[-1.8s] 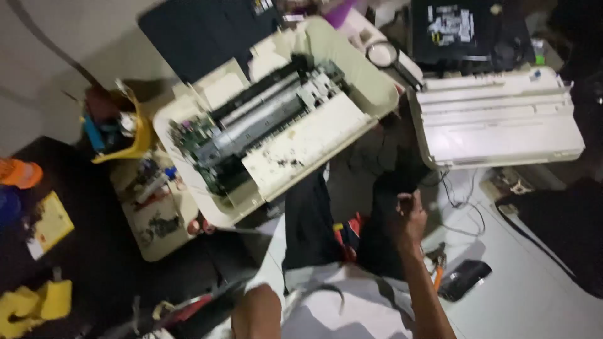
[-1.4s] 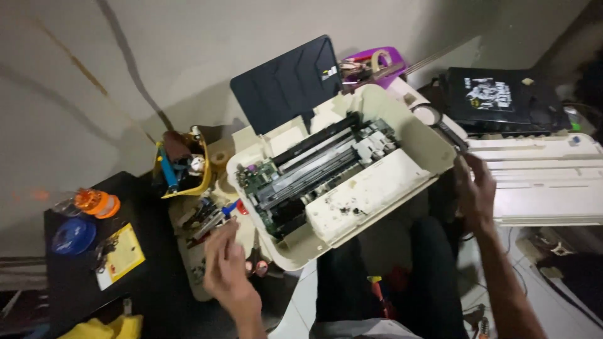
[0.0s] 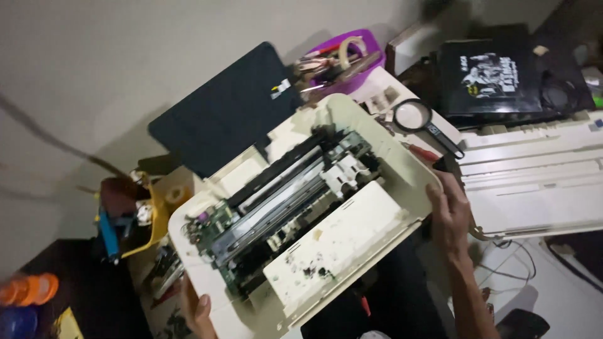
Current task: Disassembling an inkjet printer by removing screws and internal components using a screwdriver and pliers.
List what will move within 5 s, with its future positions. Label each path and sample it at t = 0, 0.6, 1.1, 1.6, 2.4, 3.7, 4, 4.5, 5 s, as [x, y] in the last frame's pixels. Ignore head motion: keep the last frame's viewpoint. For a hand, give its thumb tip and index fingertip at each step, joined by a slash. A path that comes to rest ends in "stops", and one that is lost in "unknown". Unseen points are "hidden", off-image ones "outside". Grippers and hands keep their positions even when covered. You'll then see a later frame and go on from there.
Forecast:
open white inkjet printer: [300, 217] hidden hidden [281, 211] [313, 197] stops
amber-handled screwdriver: hidden [452, 168] [519, 188] [507, 184] stops
small red-handled screwdriver: [420, 153] [420, 153] [420, 153] [418, 148] [393, 135] [304, 134] stops
right hand: [432, 188]/[426, 174] [485, 170]/[476, 177] [483, 182]/[492, 177] [426, 155]/[430, 138] [394, 126]/[379, 126] [291, 138]/[288, 123] [292, 136]/[294, 121] [294, 137]/[294, 126] [296, 140]/[295, 129]

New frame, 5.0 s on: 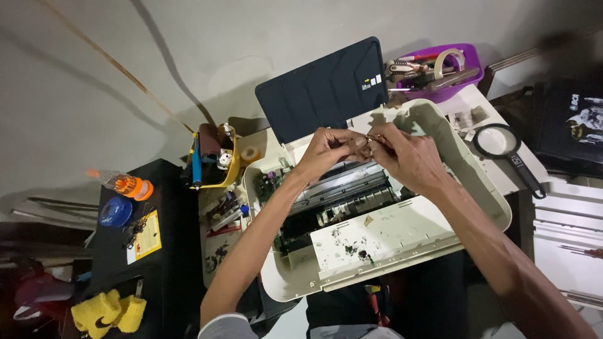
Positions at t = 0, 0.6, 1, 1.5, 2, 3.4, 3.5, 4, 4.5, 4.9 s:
small red-handled screwdriver: [379, 141] [380, 139] [379, 138] [380, 139] [381, 141] [504, 139] [544, 158] [498, 284] [500, 297] [512, 294]
left hand: [363, 141]/[367, 141] [364, 137]/[370, 146] [364, 138]/[367, 129] [361, 136]/[368, 128] [360, 141]/[368, 131] [381, 142]/[386, 142] [406, 143]/[410, 144] [506, 144]/[512, 143] [489, 148]/[501, 144] [501, 137]/[499, 134]
right hand: [372, 144]/[373, 134] [371, 143]/[371, 127] [374, 140]/[378, 130] [375, 140]/[380, 135] [374, 142]/[377, 141] [495, 138]/[497, 136] [544, 161]/[540, 161] [502, 276]/[498, 274] [506, 290]/[500, 286] [520, 285]/[513, 282]

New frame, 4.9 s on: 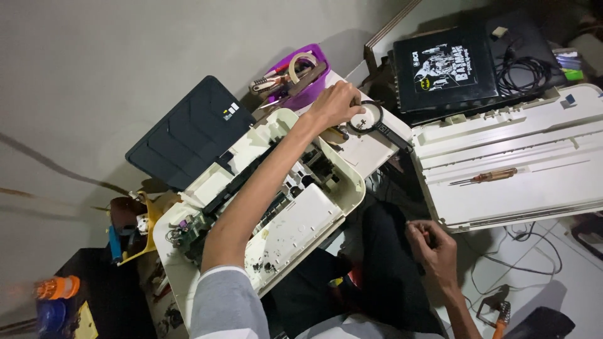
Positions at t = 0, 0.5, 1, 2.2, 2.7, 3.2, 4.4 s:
small red-handled screwdriver: [424, 235] [367, 174] [284, 193] [266, 189] hidden hidden [271, 187]
orange screwdriver bit holder: [58, 287] [58, 287] [58, 287] [58, 287] [58, 287] [59, 294] [83, 239]
left hand: [357, 108]/[356, 106] [339, 154]/[341, 142] [268, 178]/[272, 171] [242, 177]/[249, 171] [146, 189]/[143, 175] [26, 312]/[30, 316] [82, 251]/[62, 267]
right hand: [411, 230]/[407, 229] [350, 175]/[349, 174] [272, 195]/[270, 189] [248, 186]/[249, 176] [262, 176]/[257, 170] [277, 185]/[278, 177] [255, 193]/[251, 183]

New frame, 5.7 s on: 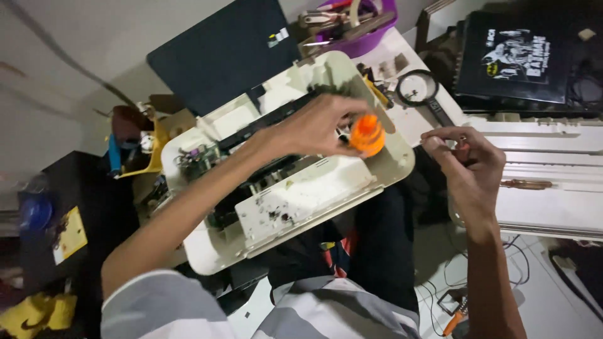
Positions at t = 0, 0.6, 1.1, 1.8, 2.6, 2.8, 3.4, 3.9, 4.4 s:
small red-handled screwdriver: [458, 147] [372, 167] [361, 168] [361, 166] [350, 173] [349, 174] [367, 172] [367, 168] [370, 163]
orange screwdriver bit holder: [367, 135] [327, 177] [323, 181] stops
left hand: [362, 157]/[372, 124] [321, 194]/[331, 167] [322, 204]/[331, 166] [319, 201]/[327, 162] [313, 192]/[333, 163] [314, 191]/[334, 161] [319, 195]/[326, 161] [292, 141]/[316, 129] [267, 107]/[289, 96]
right hand: [430, 143]/[432, 136] [354, 168]/[350, 160] [342, 169]/[338, 160] [342, 170]/[339, 163] [338, 173]/[329, 169] [341, 174]/[331, 172] [347, 167]/[343, 160] [348, 166]/[345, 150] [320, 151]/[306, 124]

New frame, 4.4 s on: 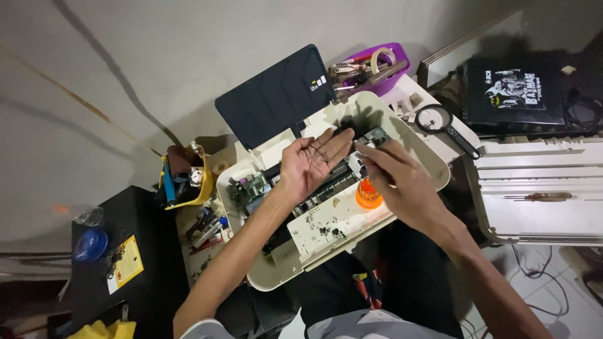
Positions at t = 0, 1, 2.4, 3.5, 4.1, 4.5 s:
small red-handled screwdriver: [414, 180] [418, 172] [404, 170] [402, 176] [474, 124] [423, 137]
orange screwdriver bit holder: [369, 193] [369, 193] [361, 175] [359, 174] [371, 180] [375, 186]
left hand: [311, 137]/[332, 127] [365, 181]/[375, 175] [361, 193]/[365, 163] [360, 190]/[368, 161] [367, 200]/[379, 166] [365, 203]/[383, 168]
right hand: [372, 168]/[359, 147] [400, 175]/[397, 167] [378, 172]/[378, 166] [374, 178]/[377, 168] [460, 112]/[445, 122] [429, 143]/[421, 133]

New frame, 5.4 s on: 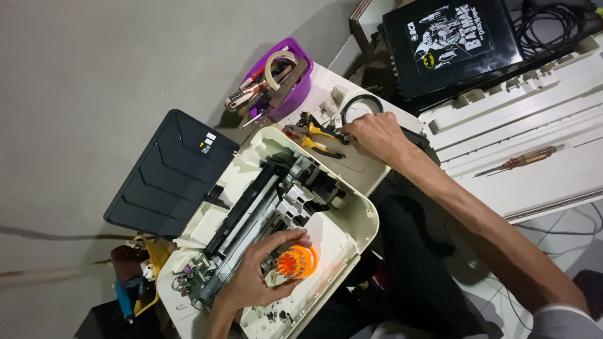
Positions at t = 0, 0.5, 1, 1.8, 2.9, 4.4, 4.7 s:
small red-handled screwdriver: [349, 137] [347, 138] [349, 138] [355, 141] [303, 230] [319, 239] [318, 246]
orange screwdriver bit holder: [297, 262] [296, 262] [298, 262] [296, 263] [285, 276] stops
left hand: [295, 281]/[303, 231] [295, 282]/[303, 233] [296, 283]/[305, 234] [298, 282]/[302, 232] [250, 275]/[239, 264] [239, 258]/[243, 260] [242, 256]/[244, 258]
right hand: [358, 135]/[350, 131] [357, 136]/[347, 135] [359, 136]/[348, 135] [358, 139]/[359, 137] [273, 244]/[270, 239] [288, 245]/[283, 236] [291, 252]/[285, 244]

